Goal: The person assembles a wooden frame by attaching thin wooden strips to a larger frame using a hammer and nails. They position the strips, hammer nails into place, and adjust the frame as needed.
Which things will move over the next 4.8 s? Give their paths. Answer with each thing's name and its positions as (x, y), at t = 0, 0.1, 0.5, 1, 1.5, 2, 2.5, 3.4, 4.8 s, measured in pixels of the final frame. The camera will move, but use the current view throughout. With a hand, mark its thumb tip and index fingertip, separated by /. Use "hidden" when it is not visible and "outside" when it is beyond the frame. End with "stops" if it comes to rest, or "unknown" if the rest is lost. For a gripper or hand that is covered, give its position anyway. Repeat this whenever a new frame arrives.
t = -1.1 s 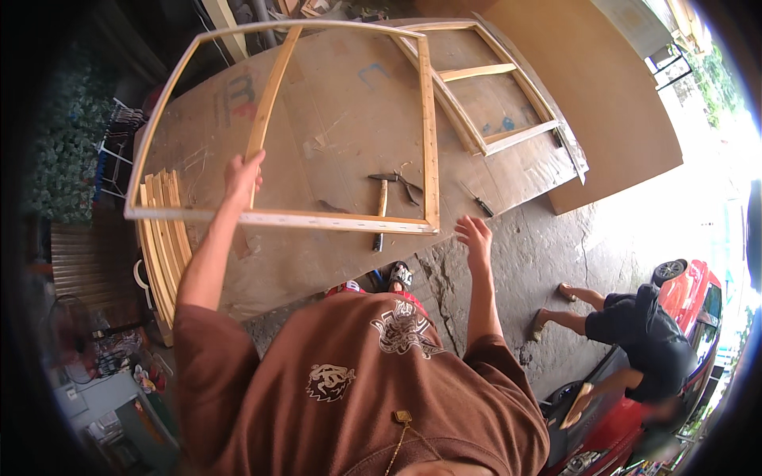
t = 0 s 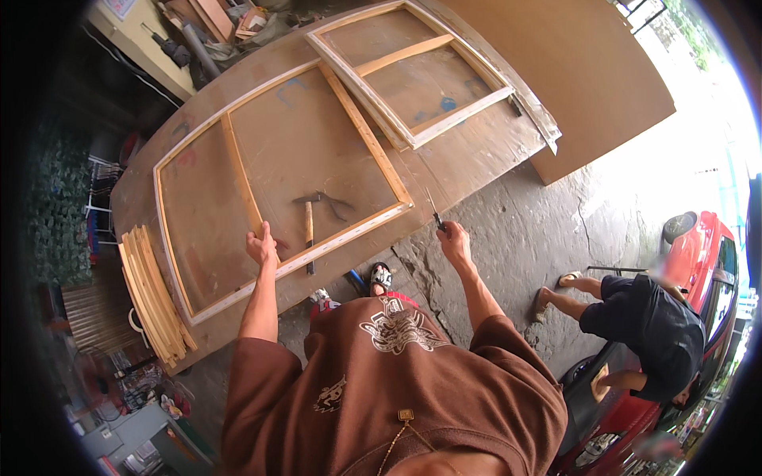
black-handled screwdriver: (437, 217) (444, 223) (453, 238) (452, 237) (418, 204) (376, 193) (361, 269) hidden hidden
wooden-handled hammer: (310, 226) (310, 226) (310, 226) (310, 226) (310, 226) (310, 226) (310, 226) (314, 209) (317, 197)
left hand: (265, 219)/(262, 234) (269, 216)/(266, 230) (276, 203)/(269, 214) (291, 225)/(282, 235) (308, 244)/(289, 244) (278, 248)/(270, 235) (277, 240)/(271, 236) (324, 217)/(315, 217) (557, 183)/(549, 185)
right hand: (439, 232)/(444, 224) (446, 240)/(451, 232) (451, 254)/(457, 248) (449, 254)/(454, 248) (420, 225)/(423, 217) (382, 209)/(381, 207) (365, 287)/(361, 272) (334, 297)/(339, 291) (566, 227)/(562, 234)

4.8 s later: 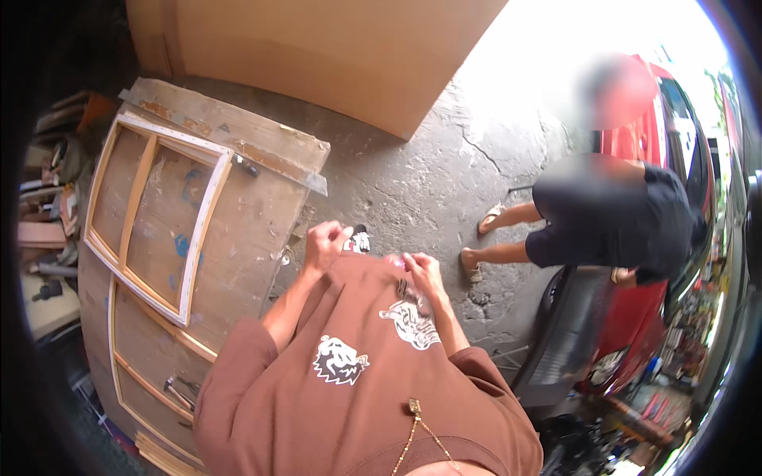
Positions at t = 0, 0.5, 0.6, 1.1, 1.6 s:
left hand: (349, 232)/(339, 241) (332, 124)/(337, 138) (321, 114)/(328, 124) (175, 55)/(178, 60) (131, 73)/(130, 77)
right hand: (407, 256)/(409, 261) (376, 85)/(380, 86) (348, 55)/(353, 57) (283, 36)/(290, 38) (187, 26)/(190, 27)

